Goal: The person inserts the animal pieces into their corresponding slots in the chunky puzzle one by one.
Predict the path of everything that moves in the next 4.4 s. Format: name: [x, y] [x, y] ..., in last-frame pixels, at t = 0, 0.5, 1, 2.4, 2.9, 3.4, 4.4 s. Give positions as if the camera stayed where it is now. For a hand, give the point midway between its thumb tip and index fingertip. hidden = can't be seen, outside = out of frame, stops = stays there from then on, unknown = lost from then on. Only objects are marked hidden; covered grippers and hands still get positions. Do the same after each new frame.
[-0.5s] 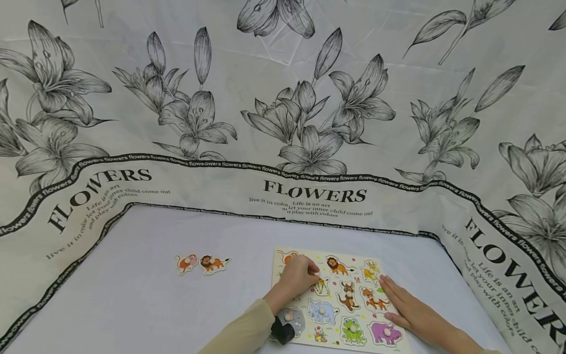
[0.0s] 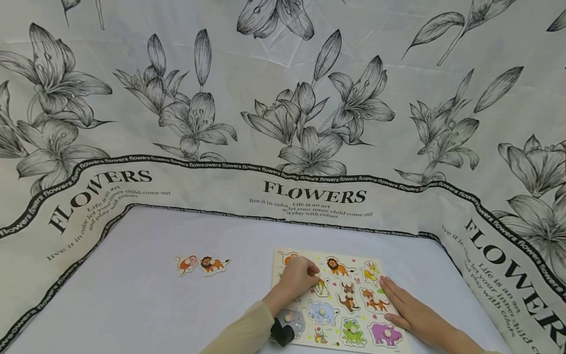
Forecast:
left hand: [327, 273] [324, 273] [324, 274] [317, 268] [303, 266] [288, 261] [259, 255]

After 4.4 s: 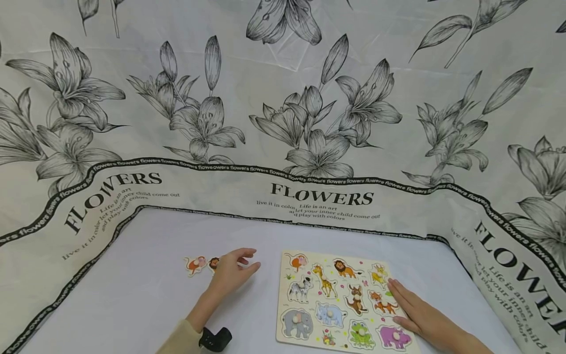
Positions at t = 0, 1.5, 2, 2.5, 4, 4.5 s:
orange lion puzzle piece: [216, 264] [221, 266] [221, 265] [223, 265] [227, 264] [234, 264]
left hand: [267, 256] [231, 260] [230, 261] [231, 262] [235, 261] [243, 260]

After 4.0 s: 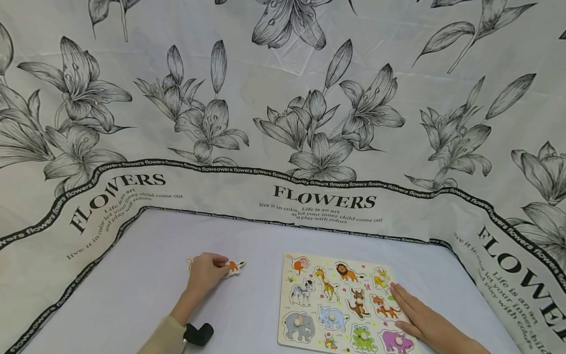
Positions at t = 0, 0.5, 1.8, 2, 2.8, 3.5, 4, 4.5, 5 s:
orange lion puzzle piece: [230, 265] [236, 265] [285, 265] [291, 265] [318, 268] [334, 270] [344, 270] [351, 271] [352, 271]
left hand: [237, 263] [245, 262] [292, 262] [299, 262] [326, 264] [343, 267] [353, 266] [361, 267] [361, 267]

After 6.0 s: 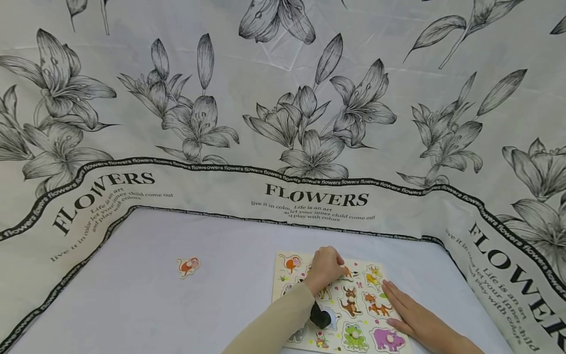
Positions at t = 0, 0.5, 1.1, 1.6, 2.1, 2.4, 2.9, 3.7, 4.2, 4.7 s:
left hand: [351, 267] [351, 269] [349, 270] [350, 266] [346, 262] [344, 260] [336, 257] [321, 254] [310, 252] [299, 254]

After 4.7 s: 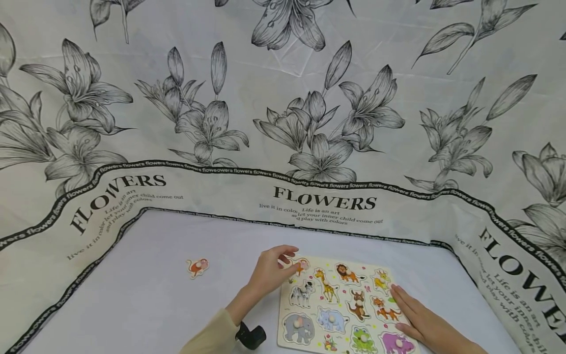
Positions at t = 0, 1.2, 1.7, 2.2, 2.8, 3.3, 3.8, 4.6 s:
left hand: [307, 256] [259, 260] [237, 254] [221, 252] [212, 256] [211, 261] stops

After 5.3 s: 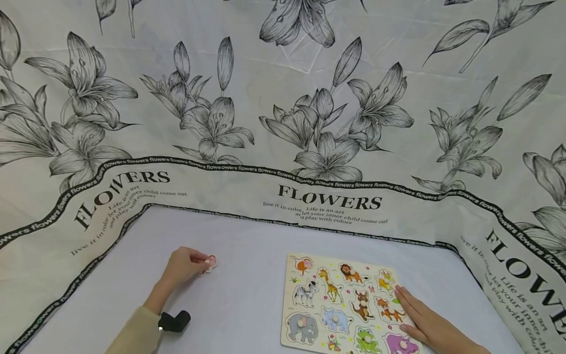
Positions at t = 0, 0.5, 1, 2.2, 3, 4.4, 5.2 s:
orange and pink monkey puzzle piece: [208, 264] [216, 264] [227, 263] [267, 261] [289, 262] [306, 265] [306, 264]
left hand: [218, 262] [227, 262] [238, 261] [278, 260] [300, 261] [315, 264] [316, 262]

